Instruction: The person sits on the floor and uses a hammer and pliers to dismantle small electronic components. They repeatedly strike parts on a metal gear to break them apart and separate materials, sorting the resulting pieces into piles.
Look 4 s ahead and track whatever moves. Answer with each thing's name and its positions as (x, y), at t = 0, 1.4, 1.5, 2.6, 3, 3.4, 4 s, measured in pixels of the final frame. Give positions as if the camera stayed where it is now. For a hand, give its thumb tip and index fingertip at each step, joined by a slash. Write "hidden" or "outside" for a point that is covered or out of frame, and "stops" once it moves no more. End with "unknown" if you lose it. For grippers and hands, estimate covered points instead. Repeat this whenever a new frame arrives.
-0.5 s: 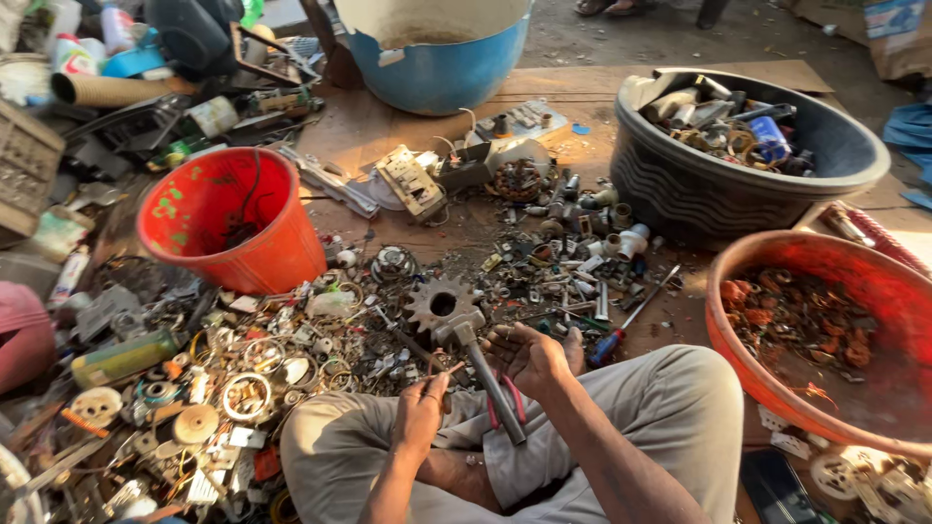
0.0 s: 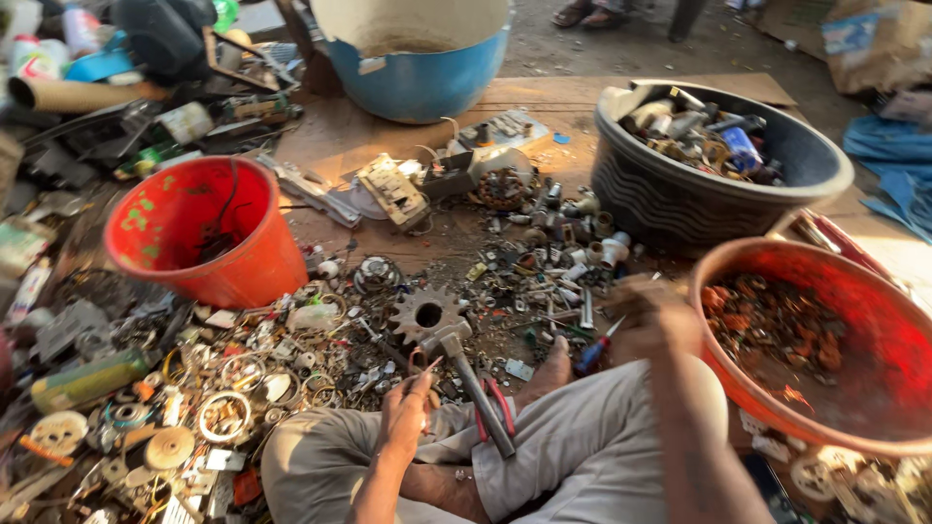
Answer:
metal hammer: (476, 390) (476, 390) (476, 390) (493, 387) (484, 386) (479, 323) (476, 310)
small dark electronic component: hidden (475, 230) (465, 235) (435, 341) (438, 336) (400, 325) (383, 323)
small thin metal piece: (428, 365) (390, 344) (379, 329) hidden hidden hidden hidden
left hand: (425, 376)/(436, 386) (396, 341)/(385, 348) (387, 323)/(380, 325) (431, 348)/(428, 349) (433, 348)/(430, 350) (404, 321)/(403, 325) (387, 314)/(386, 318)
right hand: (641, 303)/(637, 291) (471, 228)/(474, 231) (464, 239)/(459, 234) (476, 364)/(478, 373) (469, 367)/(473, 380) (468, 340)/(476, 329) (469, 328)/(476, 314)

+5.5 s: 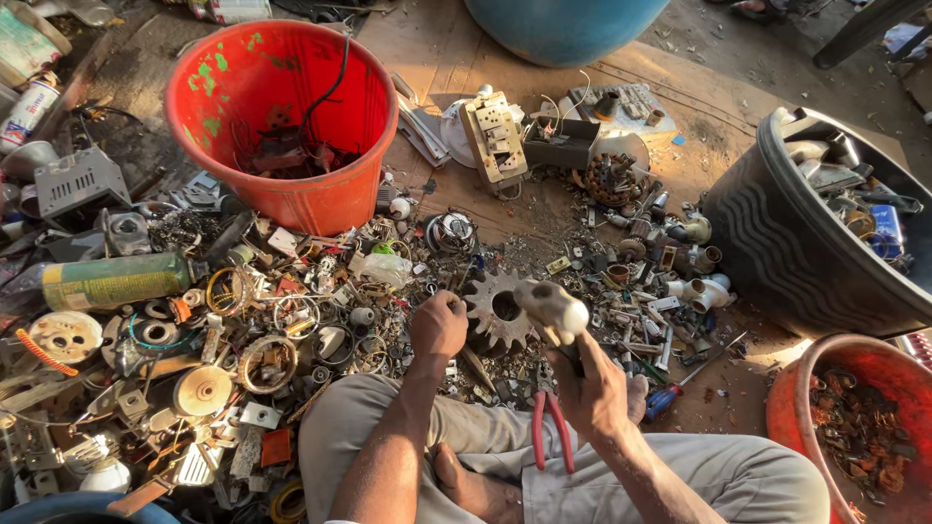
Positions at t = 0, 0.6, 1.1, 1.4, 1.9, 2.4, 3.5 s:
metal hammer: (564, 338) (558, 382) (560, 386) (554, 381) (525, 346) (534, 341) (565, 381)
small dark electronic component: (453, 304) (482, 329) (485, 326) (484, 326) (444, 307) (445, 306) (473, 336)
left hand: (462, 302)/(458, 307) (476, 337)/(483, 320) (478, 326)/(473, 323) (479, 326)/(478, 319) (452, 298)/(448, 295) (454, 298)/(449, 295) (482, 333)/(474, 328)
right hand: (554, 355)/(567, 326) (544, 360)/(543, 371) (550, 367)/(543, 383) (542, 369)/(542, 374) (524, 366)/(530, 341) (536, 362)/(555, 325) (536, 398)/(538, 394)

